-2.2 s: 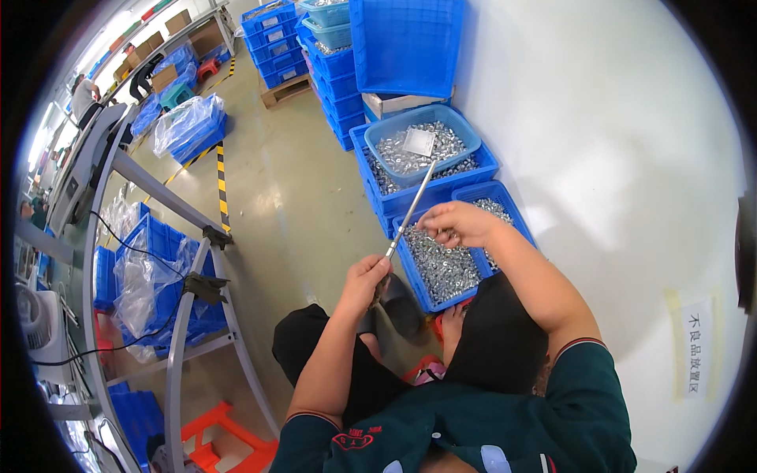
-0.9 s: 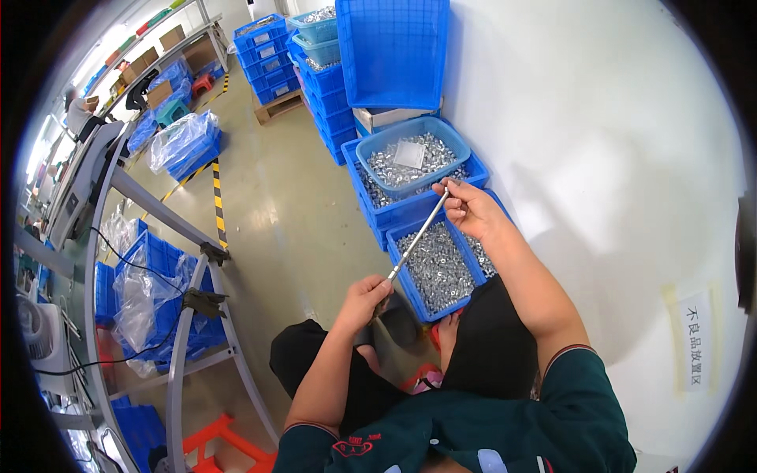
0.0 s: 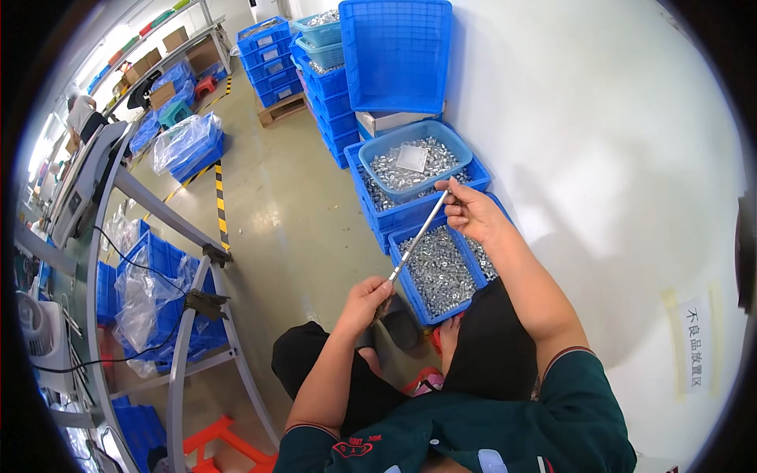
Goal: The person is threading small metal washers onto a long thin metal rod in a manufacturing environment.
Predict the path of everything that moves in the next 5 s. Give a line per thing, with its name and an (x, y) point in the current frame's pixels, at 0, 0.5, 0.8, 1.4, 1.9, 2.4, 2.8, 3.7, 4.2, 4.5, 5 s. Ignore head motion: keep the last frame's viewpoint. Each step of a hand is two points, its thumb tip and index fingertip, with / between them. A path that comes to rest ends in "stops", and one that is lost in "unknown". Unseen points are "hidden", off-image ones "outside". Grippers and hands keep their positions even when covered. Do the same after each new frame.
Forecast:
handful of small metal washers: (459, 203) (460, 205) (460, 204) (439, 221) (451, 209) (457, 199) (456, 197) (444, 210) (455, 194) (442, 208) (453, 191)
right hand: (453, 180)/(441, 186) (449, 187)/(442, 197) (446, 188)/(438, 198) (434, 215)/(426, 212) (448, 197)/(441, 193) (455, 188)/(445, 185) (453, 189)/(443, 184) (445, 208)/(436, 198) (455, 188)/(451, 179) (443, 202)/(436, 195) (458, 183)/(448, 177)

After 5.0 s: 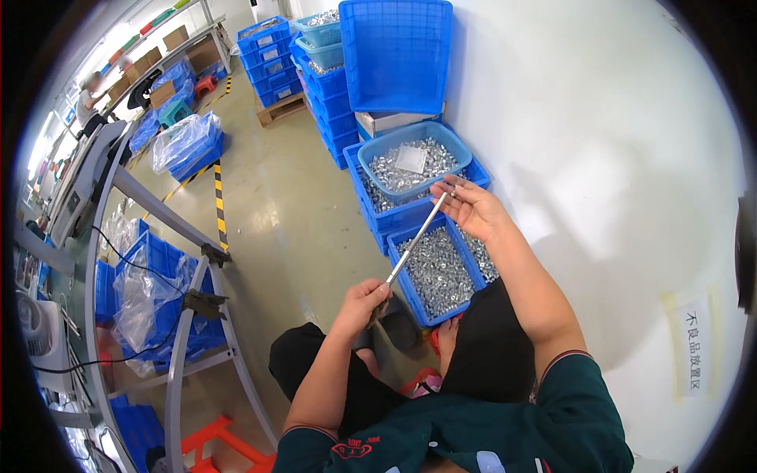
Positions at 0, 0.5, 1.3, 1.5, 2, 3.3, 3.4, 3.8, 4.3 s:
handful of small metal washers: hidden hidden hidden hidden hidden hidden hidden (431, 275) (442, 257)
right hand: (457, 185)/(446, 179) (452, 188)/(441, 185) (451, 185)/(434, 195) (488, 190)/(473, 200) (551, 379)/(550, 379) (427, 266)/(428, 249) (422, 261)/(423, 244) (422, 283)/(425, 273) (444, 239)/(435, 245)

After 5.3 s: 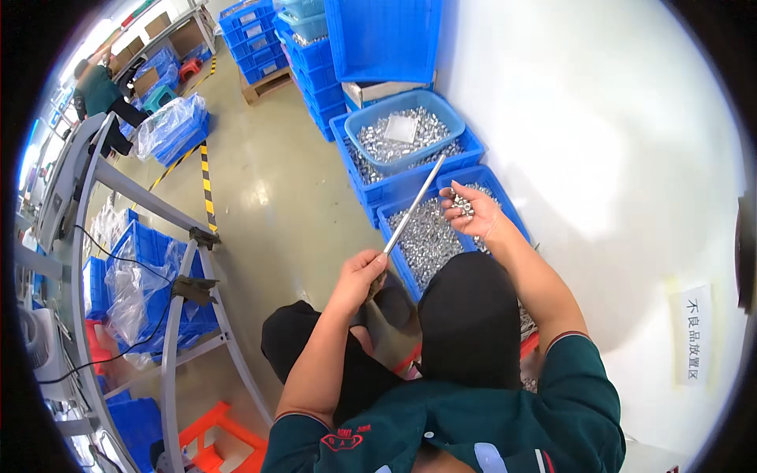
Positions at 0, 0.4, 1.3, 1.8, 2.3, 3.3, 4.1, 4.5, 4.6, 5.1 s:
long thin metal rod: (401, 227) (407, 235) (414, 234) (413, 207) (407, 226) (404, 237) (405, 232) (399, 221) (398, 224) (396, 229)
handful of small metal washers: (461, 206) (473, 178) (472, 190) (461, 199) (471, 193) (469, 191) (452, 206) (460, 199) stops
left hand: (383, 255)/(387, 266) (384, 267)/(388, 278) (397, 262)/(400, 273) (395, 241)/(400, 255) (386, 258)/(390, 270) (383, 266)/(384, 276) (383, 263)/(385, 270) (380, 253)/(384, 265) (379, 255)/(383, 266) (378, 260)/(382, 270)
right hand: (454, 182)/(444, 193) (466, 149)/(448, 157) (458, 164)/(449, 171) (451, 177)/(440, 193) (462, 167)/(454, 179) (458, 167)/(451, 178) (430, 188)/(432, 196) (450, 178)/(438, 190) (450, 180)/(439, 189) (452, 173)/(442, 181)

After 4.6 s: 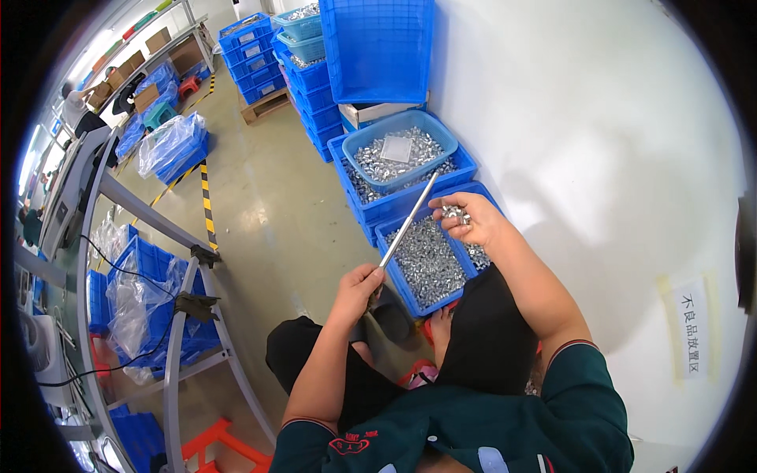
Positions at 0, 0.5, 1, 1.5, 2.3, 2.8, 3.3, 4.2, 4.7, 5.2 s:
long thin metal rod: (397, 239) (396, 244) (403, 253) (401, 251) (401, 252) (397, 251) (392, 245) (398, 255) (393, 238) (396, 245)
right hand: (446, 196)/(436, 205) (448, 189)/(439, 197) (458, 179)/(452, 189) (453, 185)/(443, 189) (447, 184)/(440, 194) (443, 183)/(431, 193) (440, 193)/(439, 196) (448, 191)/(447, 199) (439, 196)/(431, 210) (453, 184)/(449, 193)

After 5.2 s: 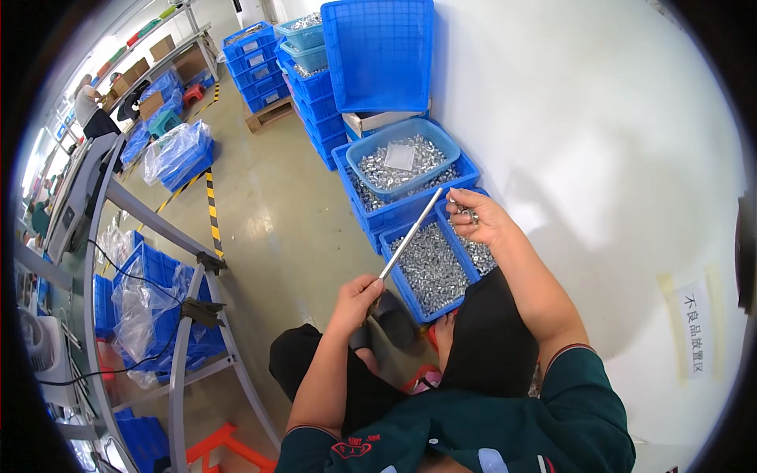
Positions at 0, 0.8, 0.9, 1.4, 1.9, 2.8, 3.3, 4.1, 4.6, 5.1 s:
handful of small metal washers: (467, 214) (463, 213) (463, 213) (447, 232) (465, 212) (457, 218) (466, 210) (460, 211) (451, 223) (460, 217)
right hand: (454, 191)/(450, 200) (448, 189)/(445, 200) (447, 189)/(443, 201) (428, 216)/(425, 226) (453, 189)/(447, 196) (444, 202)/(435, 206) (456, 182)/(454, 198) (444, 193)/(445, 201) (432, 213)/(432, 212) (445, 195)/(440, 203)

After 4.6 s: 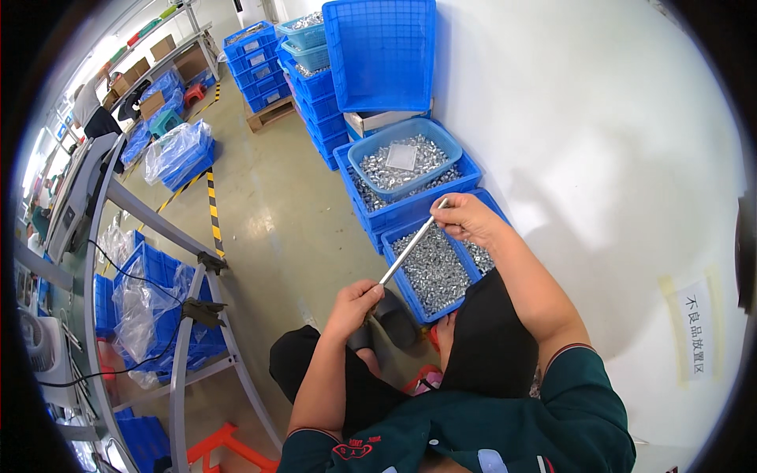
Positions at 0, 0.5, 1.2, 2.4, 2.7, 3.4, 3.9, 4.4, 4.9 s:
handful of small metal washers: (454, 223) (464, 217) (467, 211) (465, 217) (460, 220) (459, 222) (449, 232) (458, 219) (467, 213)
right hand: (435, 213)/(435, 212) (449, 195)/(443, 203) (456, 184)/(451, 194) (449, 193)/(444, 201) (445, 193)/(433, 200) (444, 193)/(437, 210) (437, 210)/(433, 220) (442, 202)/(437, 205) (453, 192)/(448, 196)

